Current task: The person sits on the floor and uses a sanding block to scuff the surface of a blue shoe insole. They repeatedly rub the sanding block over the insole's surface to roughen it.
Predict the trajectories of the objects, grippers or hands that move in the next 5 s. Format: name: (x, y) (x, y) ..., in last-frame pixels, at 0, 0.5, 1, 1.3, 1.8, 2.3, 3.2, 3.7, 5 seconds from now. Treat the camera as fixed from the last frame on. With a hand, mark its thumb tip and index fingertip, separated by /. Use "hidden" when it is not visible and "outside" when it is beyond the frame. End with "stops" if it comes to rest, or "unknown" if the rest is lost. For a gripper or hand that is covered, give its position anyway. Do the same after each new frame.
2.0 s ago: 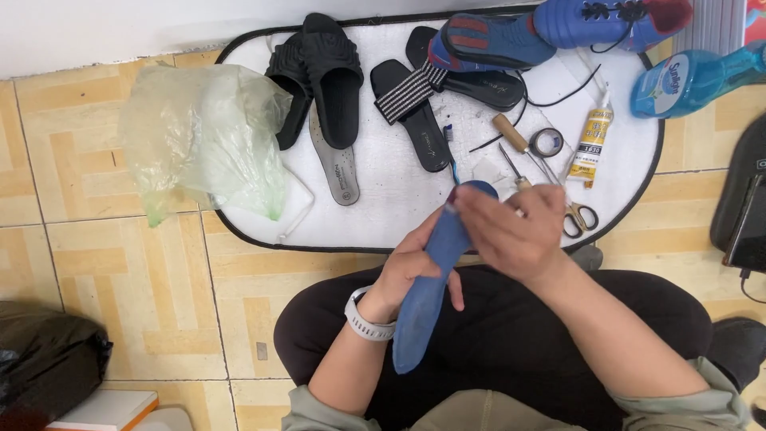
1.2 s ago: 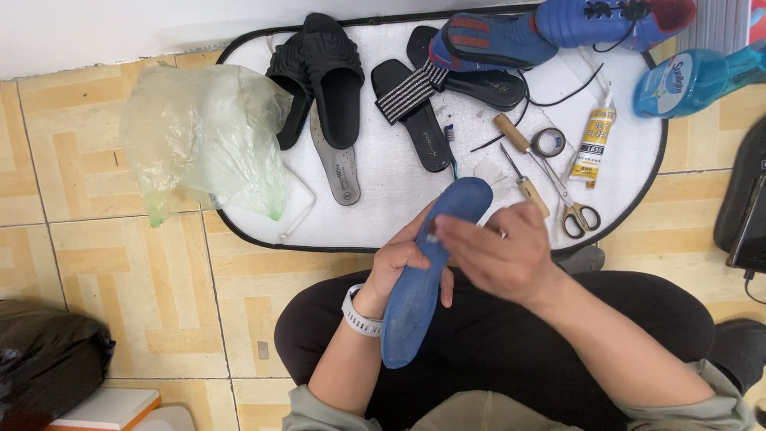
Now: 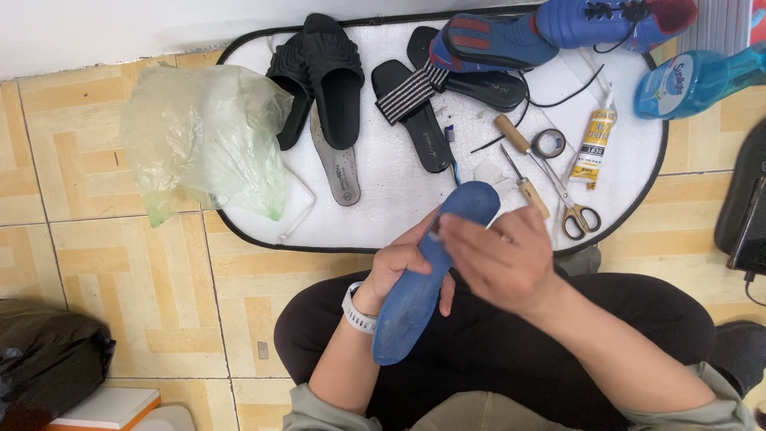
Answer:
blue shoe insole: (429, 271) (434, 267) (426, 272) (429, 270) (436, 271) (462, 257) (444, 271) stops
brown sanding block: (440, 229) (460, 193) (428, 244) (435, 231) (495, 158) (490, 175) (432, 230) (447, 199) (453, 196)
left hand: (430, 276)/(466, 203) (431, 278)/(473, 211) (426, 268)/(458, 200) (430, 275)/(462, 205) (442, 277)/(477, 199) (461, 240)/(451, 190) (385, 213)/(448, 195) (388, 215)/(465, 212) (395, 207)/(471, 207)
right hand: (453, 242)/(442, 235) (469, 205)/(463, 195) (441, 259)/(428, 253) (448, 250)/(434, 239) (502, 171)/(495, 161) (500, 181)/(490, 174) (447, 244)/(433, 237) (458, 217)/(446, 202) (463, 209)/(455, 198)

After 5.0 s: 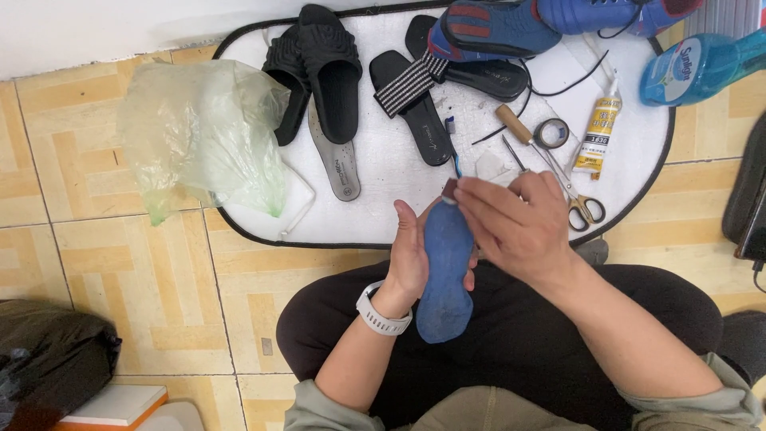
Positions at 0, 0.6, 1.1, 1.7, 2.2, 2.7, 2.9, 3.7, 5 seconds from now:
blue shoe insole: (446, 268) (437, 240) (433, 242) (428, 257) (434, 257) (415, 234) (416, 239) (476, 207) (500, 190)
brown sanding block: (452, 190) (482, 179) (425, 218) (440, 225) (444, 222) (481, 243) (471, 244) (464, 224) (503, 201)
left hand: (395, 203)/(472, 201) (383, 202)/(432, 179) (391, 207)/(441, 180) (394, 201)/(446, 203) (402, 204)/(449, 200) (353, 214)/(396, 174) (353, 225)/(393, 180) (458, 243)/(459, 199) (460, 250)/(463, 211)
right hand: (463, 203)/(455, 192) (488, 189)/(478, 176) (435, 225)/(427, 222) (455, 232)/(446, 225) (457, 232)/(448, 226) (462, 248)/(448, 252) (459, 247)/(448, 258) (468, 225)/(466, 218) (460, 250)/(462, 237)

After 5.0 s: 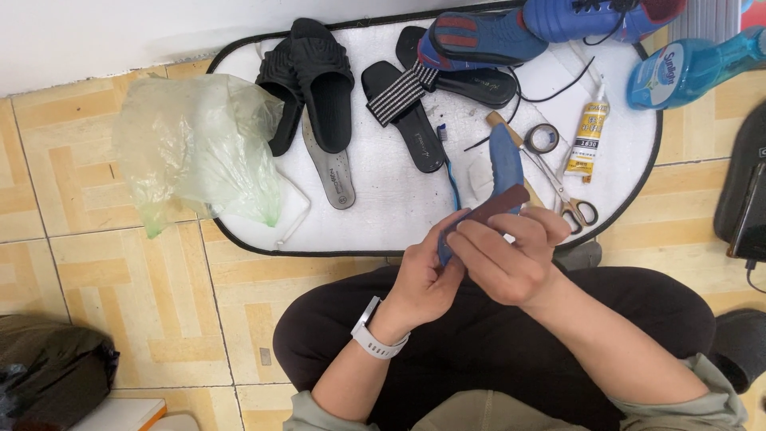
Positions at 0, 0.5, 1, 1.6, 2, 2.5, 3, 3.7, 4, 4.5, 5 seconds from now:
blue shoe insole: (493, 195) (482, 210) (493, 202) (486, 208) (492, 202) (477, 212) (489, 204) (472, 215) (472, 215) (481, 204) (477, 212)
brown sanding block: (496, 206) (518, 190) (502, 204) (521, 196) (506, 199) (513, 190) (498, 204) (513, 192) (509, 196) (499, 203) (487, 204)
right hand: (454, 255)/(456, 242) (473, 226)/(481, 215) (454, 247)/(462, 235) (490, 216)/(472, 222) (469, 222)/(459, 232) (490, 211)/(474, 215) (452, 242)/(454, 236) (473, 247)/(465, 226) (473, 242)/(462, 226) (473, 238)/(455, 238) (508, 186)/(480, 201)

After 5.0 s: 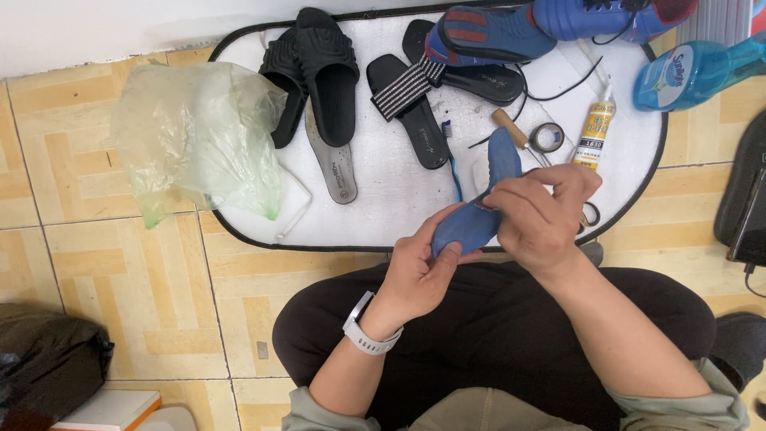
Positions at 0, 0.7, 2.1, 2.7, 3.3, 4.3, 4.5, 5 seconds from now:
blue shoe insole: (482, 210) (485, 210) (491, 238) (453, 267) (434, 285) (429, 289) (432, 293) (431, 295)
brown sanding block: (493, 201) (492, 207) (525, 191) (500, 192) (518, 194) (492, 212) (498, 191) (500, 188)
left hand: (455, 246)/(465, 204) (461, 255)/(469, 213) (456, 240)/(459, 224) (438, 234)/(470, 225) (422, 227)/(464, 218) (416, 219)/(471, 281) (423, 223)/(470, 281) (423, 227)/(473, 284)
right hand: (516, 184)/(486, 198) (512, 196)/(487, 205) (520, 181)/(517, 191) (504, 173)/(494, 187) (505, 211)/(492, 230) (469, 265)/(460, 270) (481, 239)/(472, 241) (484, 232)/(479, 234)

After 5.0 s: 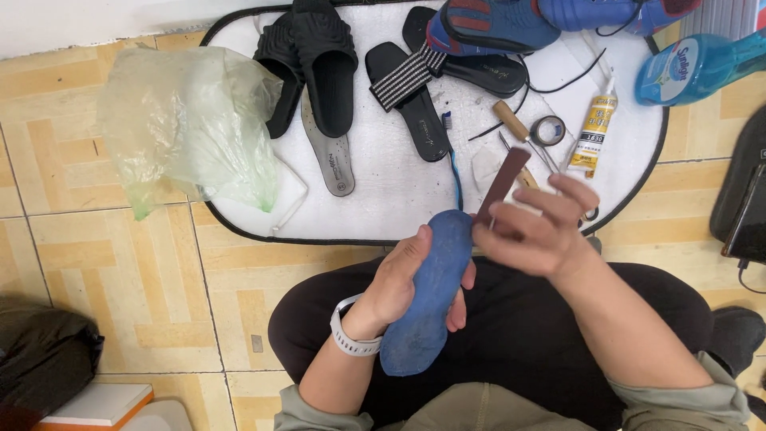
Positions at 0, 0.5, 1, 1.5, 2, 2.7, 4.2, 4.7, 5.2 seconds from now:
brown sanding block: (502, 186) (503, 197) (521, 166) (497, 186) (477, 211) (493, 188) (476, 218) (497, 198) (491, 201)
left hand: (424, 225)/(473, 282) (420, 208)/(475, 270) (422, 215)/(478, 274) (417, 226)/(481, 259) (411, 226)/(479, 240) (414, 222)/(483, 239) (407, 218)/(475, 212) (408, 215)/(475, 207) (408, 213)/(474, 204)
right hand: (485, 230)/(479, 232) (489, 245)/(476, 246) (504, 198)/(494, 202) (486, 220)/(475, 225) (460, 268)/(452, 262) (477, 224)/(467, 227) (445, 298)/(446, 275) (462, 269)/(456, 242) (463, 253)/(457, 253)

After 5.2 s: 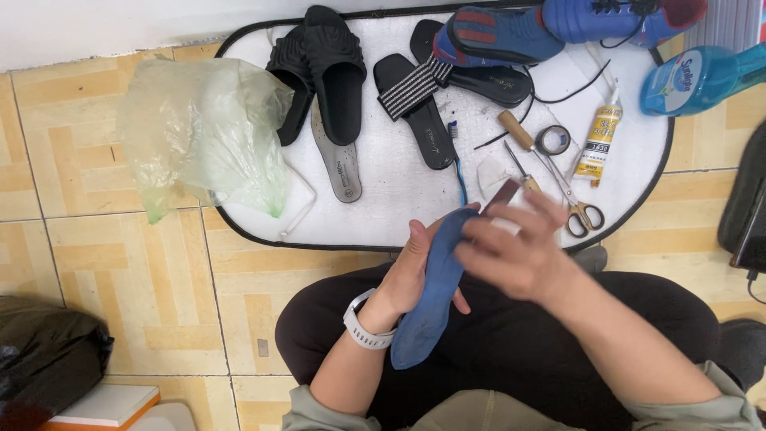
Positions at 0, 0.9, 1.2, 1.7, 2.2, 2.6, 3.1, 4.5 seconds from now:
brown sanding block: (496, 206) (502, 190) (501, 192) (478, 243) (506, 194) (477, 224) (456, 242) (458, 246)
left hand: (413, 217)/(479, 209) (434, 225)/(481, 205) (433, 226)/(481, 211) (427, 229)/(480, 210) (437, 225)/(484, 203) (434, 213)/(486, 207) (423, 210)/(486, 205) (414, 201)/(498, 212)
right hand: (467, 257)/(461, 257) (491, 211)/(484, 228) (493, 221)/(482, 231) (447, 304)/(446, 306) (486, 224)/(481, 227) (457, 266)/(453, 268) (442, 298)/(434, 296) (446, 315)/(442, 301)

